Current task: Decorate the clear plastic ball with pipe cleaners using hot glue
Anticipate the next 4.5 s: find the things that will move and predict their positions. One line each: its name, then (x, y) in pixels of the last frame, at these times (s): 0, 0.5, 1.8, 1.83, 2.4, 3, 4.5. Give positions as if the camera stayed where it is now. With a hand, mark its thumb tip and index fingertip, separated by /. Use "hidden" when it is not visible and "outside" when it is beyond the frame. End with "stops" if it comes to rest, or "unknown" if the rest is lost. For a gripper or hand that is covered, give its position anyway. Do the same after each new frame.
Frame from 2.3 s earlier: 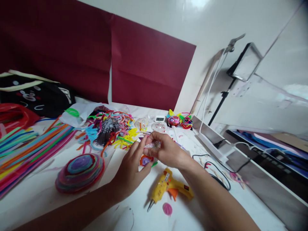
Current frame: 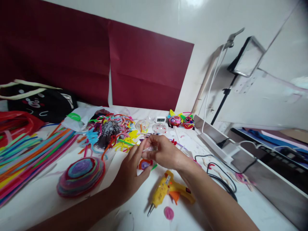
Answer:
left hand: (147, 162)/(148, 139) (147, 162)/(147, 141) (150, 163)/(145, 140) (150, 163)/(145, 140) (150, 162)/(145, 139) (148, 163)/(147, 139) (152, 168)/(144, 151)
right hand: (143, 156)/(145, 151) (143, 156)/(145, 151) (144, 153)/(149, 148) (144, 153)/(150, 148) (147, 150)/(150, 146) (144, 153)/(149, 148) (144, 155)/(148, 149)

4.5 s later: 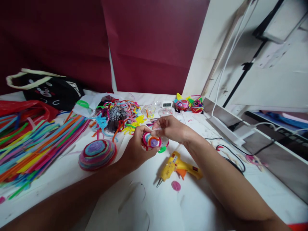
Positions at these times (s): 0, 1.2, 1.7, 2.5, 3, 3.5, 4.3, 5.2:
clear plastic ball decorated with pipe cleaners: (155, 141) (151, 148) (149, 150) (148, 153) (149, 155) (147, 155) stops
left hand: (159, 148)/(150, 133) (152, 141)/(140, 134) (145, 145)/(136, 137) (141, 146)/(135, 141) (143, 146)/(138, 140) (143, 146)/(143, 145) stops
right hand: (150, 136)/(154, 132) (140, 139)/(140, 133) (136, 144)/(136, 138) (131, 137)/(134, 140) (138, 141)/(137, 136) (149, 147)/(149, 143) (148, 150)/(147, 145) (147, 149)/(150, 150)

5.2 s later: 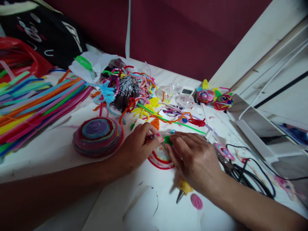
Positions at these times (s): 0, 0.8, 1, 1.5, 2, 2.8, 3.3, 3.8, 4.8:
yellow hot glue gun: (187, 184) (187, 184) (187, 184) (187, 184) (198, 173) (202, 178) (236, 180) (203, 180) (189, 182)
right hand: (169, 146)/(170, 146) (169, 144)/(169, 148) (169, 144)/(169, 149) (185, 145)/(184, 142) (208, 183)/(201, 171) (222, 192)/(213, 187) (237, 173)/(224, 178) (199, 183)/(201, 171) (192, 187)/(189, 170)

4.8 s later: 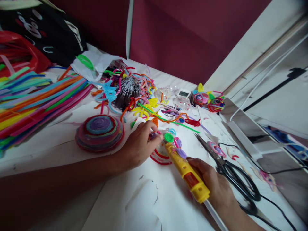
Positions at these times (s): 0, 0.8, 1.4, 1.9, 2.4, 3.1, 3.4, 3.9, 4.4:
yellow hot glue gun: (186, 171) (182, 173) (186, 175) (184, 174) (183, 174) (183, 173) (186, 174) (186, 174) (208, 169)
right hand: (189, 177)/(186, 162) (191, 179)/(186, 168) (189, 183)/(187, 168) (188, 179)/(185, 166) (190, 178)/(186, 165) (190, 178)/(186, 164) (188, 179)/(188, 164) (188, 181)/(186, 163) (201, 183)/(199, 174)

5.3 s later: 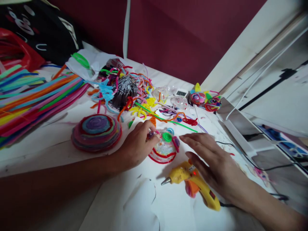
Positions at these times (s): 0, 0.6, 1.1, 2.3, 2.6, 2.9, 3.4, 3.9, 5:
left hand: (157, 135)/(155, 135) (156, 136)/(155, 134) (156, 135)/(155, 134) (157, 135)/(155, 130) (157, 135)/(157, 134) (157, 135)/(157, 134) (157, 136)/(156, 134) (157, 135)/(158, 136) (148, 138)/(158, 131)
right hand: (192, 156)/(180, 142) (173, 154)/(164, 140) (172, 154)/(162, 141) (171, 152)/(162, 141) (171, 153)/(162, 141) (170, 153)/(162, 140) (170, 154)/(161, 140) (172, 154)/(162, 141) (173, 154)/(162, 142)

